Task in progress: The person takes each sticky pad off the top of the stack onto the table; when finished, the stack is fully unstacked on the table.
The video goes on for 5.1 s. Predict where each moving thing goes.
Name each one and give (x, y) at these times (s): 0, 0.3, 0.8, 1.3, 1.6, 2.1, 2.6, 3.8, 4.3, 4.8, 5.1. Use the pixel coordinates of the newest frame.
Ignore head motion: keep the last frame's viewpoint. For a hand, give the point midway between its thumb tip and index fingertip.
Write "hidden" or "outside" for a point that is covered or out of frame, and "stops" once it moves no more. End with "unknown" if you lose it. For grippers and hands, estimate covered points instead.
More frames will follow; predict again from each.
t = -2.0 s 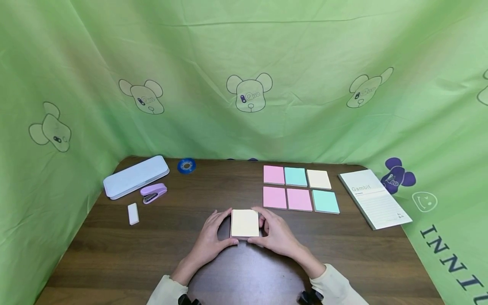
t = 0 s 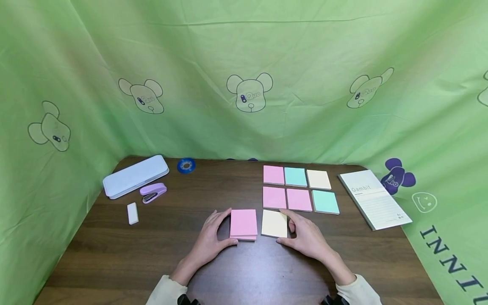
pink sticky pad: (243, 222) (243, 222) (243, 222) (243, 222) (243, 223) (247, 224) (269, 219) (303, 226) stops
right hand: (282, 227) (279, 227) (264, 225) (251, 225) (251, 227) (255, 226) (276, 224) (312, 230) (310, 230) (297, 226) (278, 228)

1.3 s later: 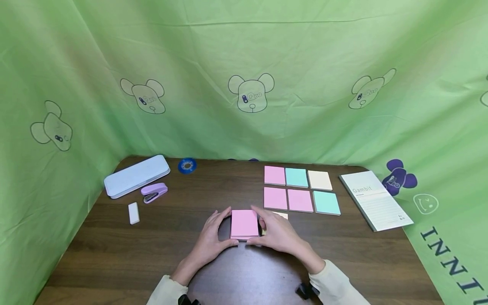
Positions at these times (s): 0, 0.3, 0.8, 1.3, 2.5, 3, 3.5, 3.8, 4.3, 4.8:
pink sticky pad: (244, 223) (244, 223) (248, 224) (270, 220) (305, 227) stops
right hand: (252, 225) (252, 228) (256, 227) (277, 224) (313, 231) (311, 231) (298, 227) (279, 229) (256, 231) (254, 232)

